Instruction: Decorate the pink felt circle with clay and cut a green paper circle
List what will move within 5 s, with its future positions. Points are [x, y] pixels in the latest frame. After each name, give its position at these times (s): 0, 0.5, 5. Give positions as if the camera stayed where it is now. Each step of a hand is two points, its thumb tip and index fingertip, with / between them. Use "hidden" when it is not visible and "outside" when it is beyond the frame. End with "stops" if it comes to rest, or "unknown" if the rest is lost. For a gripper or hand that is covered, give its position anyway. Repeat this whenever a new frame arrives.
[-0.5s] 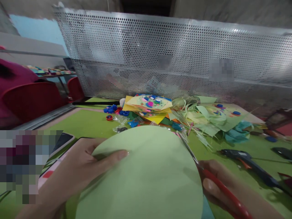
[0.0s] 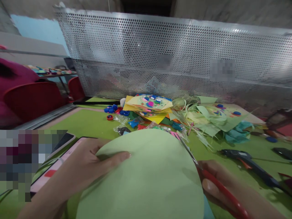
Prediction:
red-handled scissors: [205, 174] [205, 176] [221, 139]
right hand: [198, 179]/[196, 188] [201, 180]/[195, 191] [206, 132]/[210, 142]

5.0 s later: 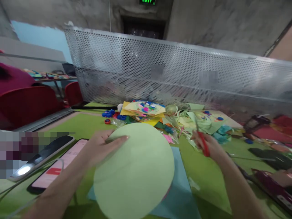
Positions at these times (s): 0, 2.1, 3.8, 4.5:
light green paper circle: [135, 170] [139, 154] [137, 156] [140, 156]
red-handled scissors: [202, 139] [184, 160] [184, 160] [184, 157]
left hand: [130, 138]/[125, 144] [109, 130]/[108, 134] [111, 131]/[111, 135] [112, 132]/[114, 135]
right hand: [191, 133]/[195, 141] [182, 163]/[177, 173] [183, 162]/[175, 169] [179, 157]/[178, 169]

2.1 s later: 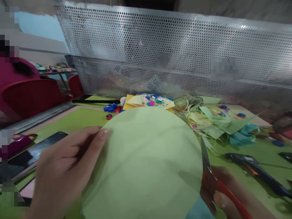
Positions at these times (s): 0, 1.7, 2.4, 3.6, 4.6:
light green paper circle: [145, 165] [143, 169] [147, 169] [145, 171] [142, 173]
left hand: [104, 133]/[103, 137] [106, 135]/[108, 139] [108, 135]/[111, 140] [107, 133]/[110, 137] [110, 135]/[111, 139]
right hand: [217, 196]/[198, 194] [214, 188]/[195, 186] [212, 184]/[201, 192] [209, 182]/[206, 194] [210, 184]/[216, 198]

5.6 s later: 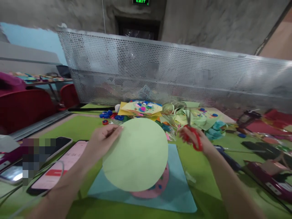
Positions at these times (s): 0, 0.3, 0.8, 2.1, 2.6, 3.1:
light green paper circle: [136, 155] [142, 157] [141, 140] [145, 142] [144, 143] [144, 147]
red-handled scissors: [198, 137] [179, 146] [187, 147] [191, 151] [189, 149] [188, 147]
left hand: [123, 129]/[123, 134] [134, 140]/[132, 138] [123, 134]/[120, 141] [124, 141]/[123, 144] [125, 142]/[124, 140] [125, 142]/[122, 146]

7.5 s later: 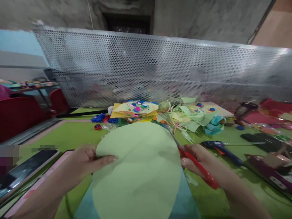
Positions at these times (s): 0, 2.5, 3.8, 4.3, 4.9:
light green paper circle: hidden [142, 178] hidden [138, 178] [135, 180]

